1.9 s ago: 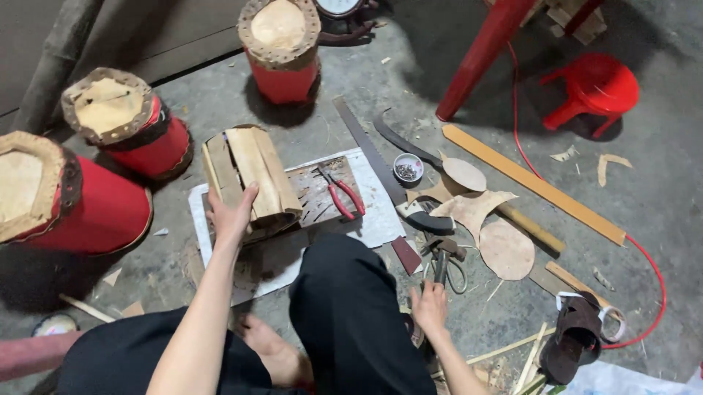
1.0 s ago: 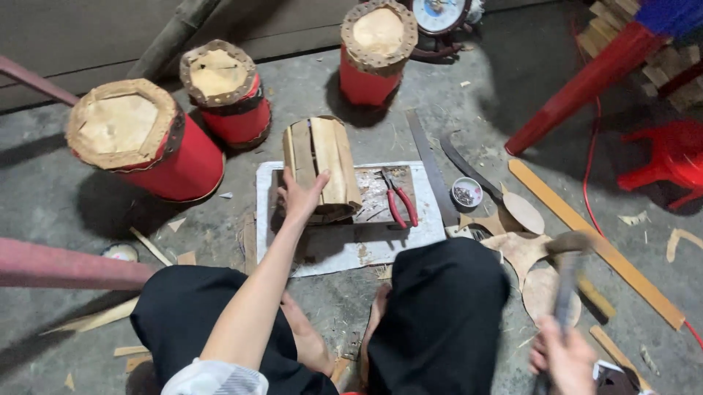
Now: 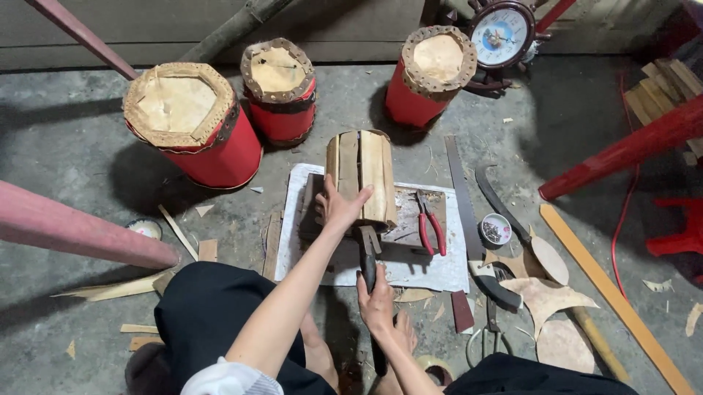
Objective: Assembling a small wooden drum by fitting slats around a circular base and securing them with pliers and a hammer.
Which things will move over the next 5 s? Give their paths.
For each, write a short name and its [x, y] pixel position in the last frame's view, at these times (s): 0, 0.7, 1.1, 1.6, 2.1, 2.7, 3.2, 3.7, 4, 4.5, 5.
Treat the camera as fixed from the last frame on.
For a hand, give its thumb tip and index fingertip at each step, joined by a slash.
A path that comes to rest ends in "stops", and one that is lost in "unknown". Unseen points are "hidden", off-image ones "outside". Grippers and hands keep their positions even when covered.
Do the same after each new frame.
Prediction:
claw hammer with black handle: [370, 280] [370, 276] [370, 274] [371, 276] [370, 273] [377, 275] [380, 278] [379, 278] [376, 275] [365, 272] [382, 290]
right hand: [362, 279]/[368, 267] [360, 272]/[367, 261] [361, 268]/[368, 258] [363, 270]/[369, 260] [362, 271]/[371, 256] [369, 276]/[376, 264] [372, 282]/[381, 277] [372, 281]/[379, 266] [370, 276]/[374, 264] [360, 270]/[364, 265] [375, 290]/[383, 289]

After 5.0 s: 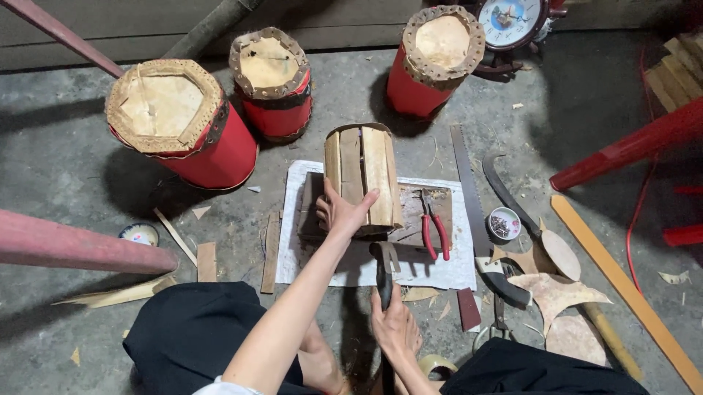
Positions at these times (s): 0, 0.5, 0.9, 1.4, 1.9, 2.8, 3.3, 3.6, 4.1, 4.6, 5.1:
claw hammer with black handle: [386, 294] [368, 275] [366, 274] [368, 275] [375, 277] [369, 270] [372, 273] [372, 274] [401, 285] [459, 307] [473, 285]
right hand: [378, 295]/[386, 292] [360, 271]/[364, 263] [359, 271]/[365, 260] [362, 273]/[367, 262] [368, 275]/[371, 265] [360, 260]/[366, 251] [363, 264]/[369, 255] [363, 268]/[368, 259] [394, 286]/[398, 277] [446, 304]/[439, 292] [464, 287]/[456, 282]

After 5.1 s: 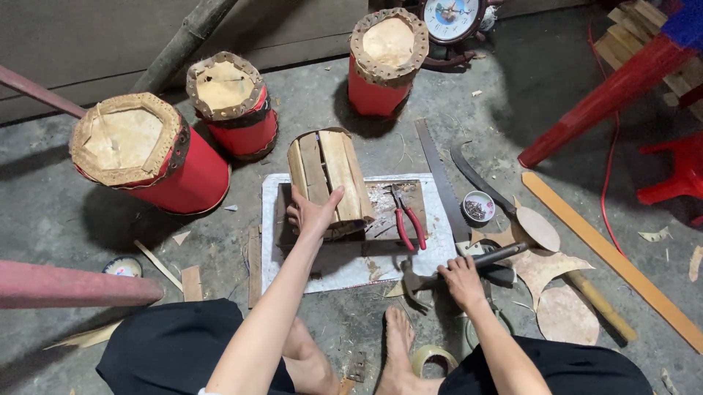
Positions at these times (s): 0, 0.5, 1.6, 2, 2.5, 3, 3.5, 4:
red-handled pliers: [406, 218] [403, 216] [353, 245] [356, 245] [360, 245] [365, 245] [371, 237] [372, 235]
right hand: [447, 274]/[440, 270] [395, 236]/[422, 220] [369, 260]/[363, 234] [367, 253]/[364, 235] [372, 251]/[375, 235] [370, 248]/[381, 240] [370, 238]/[379, 225] [356, 234]/[380, 221]

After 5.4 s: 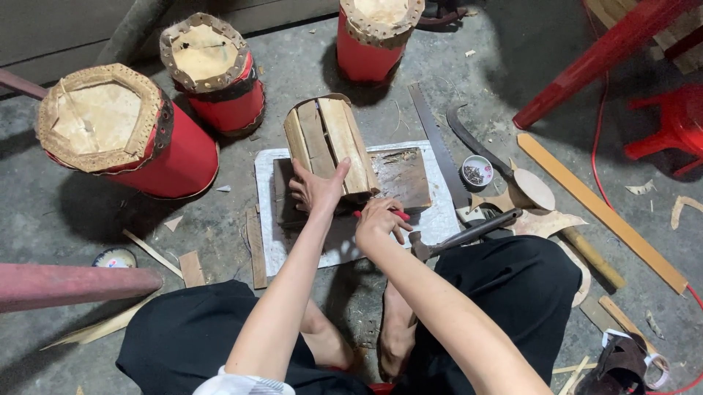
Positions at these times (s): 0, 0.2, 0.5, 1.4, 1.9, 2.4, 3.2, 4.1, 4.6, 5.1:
red-handled pliers: [380, 212] [382, 210] [381, 213] [374, 220] [373, 221] [376, 221] [369, 221] [369, 240] [359, 246] [357, 236]
right hand: [372, 212]/[388, 201] [378, 208]/[388, 200] [374, 217]/[386, 207] [382, 222]/[387, 209] [387, 222]/[385, 204] [389, 214]/[385, 198] [382, 223]/[377, 205] [363, 241]/[365, 251] [358, 235]/[344, 245] [355, 222]/[345, 235]

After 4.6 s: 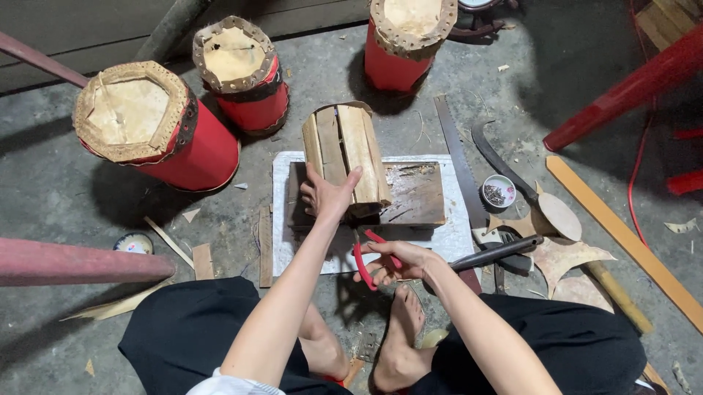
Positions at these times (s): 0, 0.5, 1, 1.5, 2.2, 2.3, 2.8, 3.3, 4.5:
red-handled pliers: [369, 252] [368, 243] [361, 249] [359, 256] [359, 259] [358, 259] [356, 261] [354, 259] [353, 255]
right hand: [368, 242]/[354, 251] [367, 228]/[357, 240] [361, 236]/[348, 247] [362, 247]/[346, 254] [363, 253]/[345, 258] [363, 253]/[346, 257] [362, 258]/[346, 260] [355, 259]/[341, 257] [360, 251]/[340, 251]

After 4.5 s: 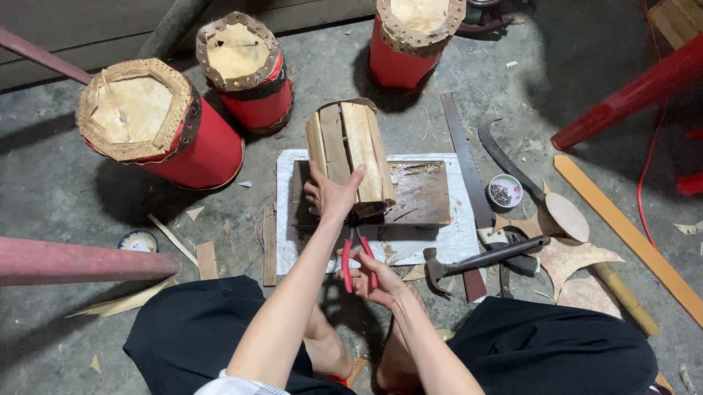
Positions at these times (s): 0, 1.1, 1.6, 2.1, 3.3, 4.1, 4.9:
red-handled pliers: [356, 253] [352, 253] [353, 252] [353, 256] [372, 280] [384, 227] [386, 221]
right hand: [363, 249]/[343, 249] [357, 246]/[337, 252] [361, 246]/[344, 252] [358, 251]/[340, 255] [366, 296]/[367, 291] [382, 233]/[394, 229] [397, 221]/[397, 215]

